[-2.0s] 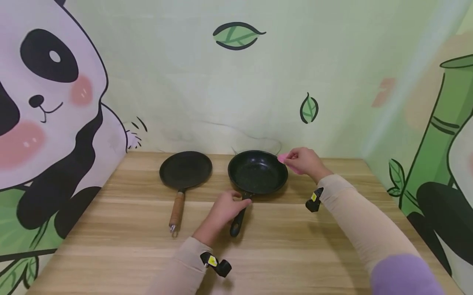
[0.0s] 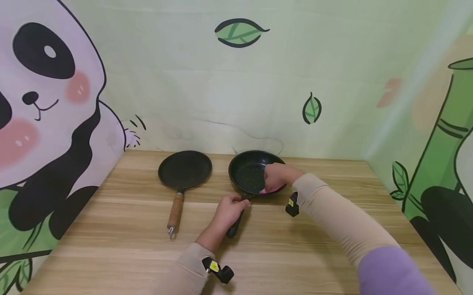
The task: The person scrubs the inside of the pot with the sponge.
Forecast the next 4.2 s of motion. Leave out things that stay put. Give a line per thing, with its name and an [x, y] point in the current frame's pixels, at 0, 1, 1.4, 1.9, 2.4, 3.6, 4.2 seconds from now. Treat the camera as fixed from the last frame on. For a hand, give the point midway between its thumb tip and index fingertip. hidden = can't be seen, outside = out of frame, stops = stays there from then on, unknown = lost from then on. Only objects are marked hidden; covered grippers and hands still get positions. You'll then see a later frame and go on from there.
pink sponge: [268, 190] [277, 187] [269, 190] [254, 187] [251, 186] [273, 170] [265, 160]
right hand: [263, 186] [271, 183] [263, 186] [245, 182] [242, 181] [268, 167] [262, 162]

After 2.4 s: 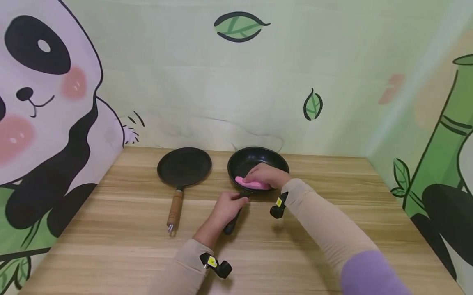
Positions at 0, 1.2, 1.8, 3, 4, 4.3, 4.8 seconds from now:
pink sponge: [251, 184] [273, 167] [265, 157] hidden [259, 188] [245, 182] [238, 165]
right hand: [242, 179] [268, 164] [262, 159] [271, 167] [250, 182] [238, 176] [236, 164]

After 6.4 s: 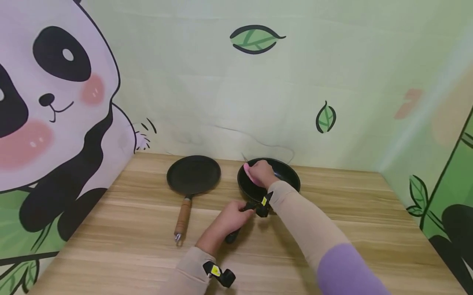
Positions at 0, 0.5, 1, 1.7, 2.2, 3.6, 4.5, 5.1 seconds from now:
pink sponge: [250, 174] [261, 196] [270, 186] [280, 174] [271, 167] [270, 169] [252, 183] [250, 191]
right hand: [245, 170] [252, 189] unknown

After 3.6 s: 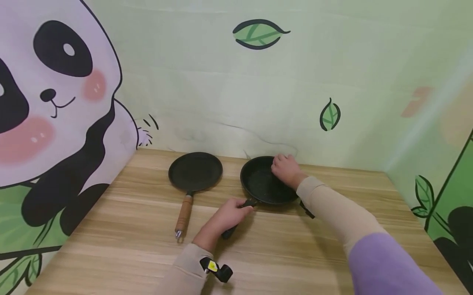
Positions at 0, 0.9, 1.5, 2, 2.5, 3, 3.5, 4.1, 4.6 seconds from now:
pink sponge: [273, 167] [254, 181] [252, 189] [250, 183] [259, 172] [274, 176] [283, 188] [275, 198] [256, 190]
right hand: [269, 165] [250, 177] [251, 188] [249, 183] [257, 172] [272, 175] [279, 184] [273, 196] [256, 190]

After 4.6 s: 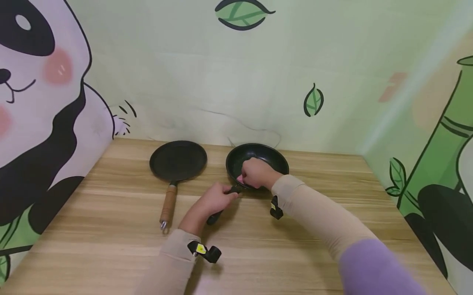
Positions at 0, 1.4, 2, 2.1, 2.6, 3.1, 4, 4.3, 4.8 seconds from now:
pink sponge: [242, 179] [272, 184] [269, 167] [267, 165] [251, 159] [237, 172] [242, 172] [251, 164] [244, 175]
right hand: [242, 178] [268, 176] [266, 165] [263, 164] [251, 161] [237, 172] [242, 173] [248, 167] [244, 175]

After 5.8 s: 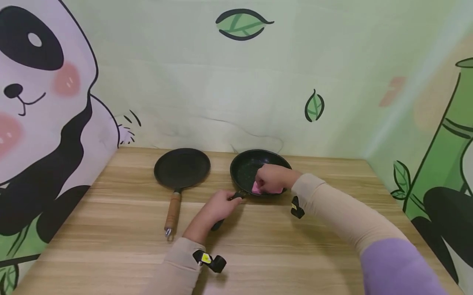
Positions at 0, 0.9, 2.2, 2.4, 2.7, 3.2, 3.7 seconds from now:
pink sponge: [259, 188] [271, 191] [244, 167] [238, 176] [243, 173] [287, 152] hidden
right hand: [257, 185] [265, 186] [244, 168] [240, 176] [243, 172] [278, 151] unknown

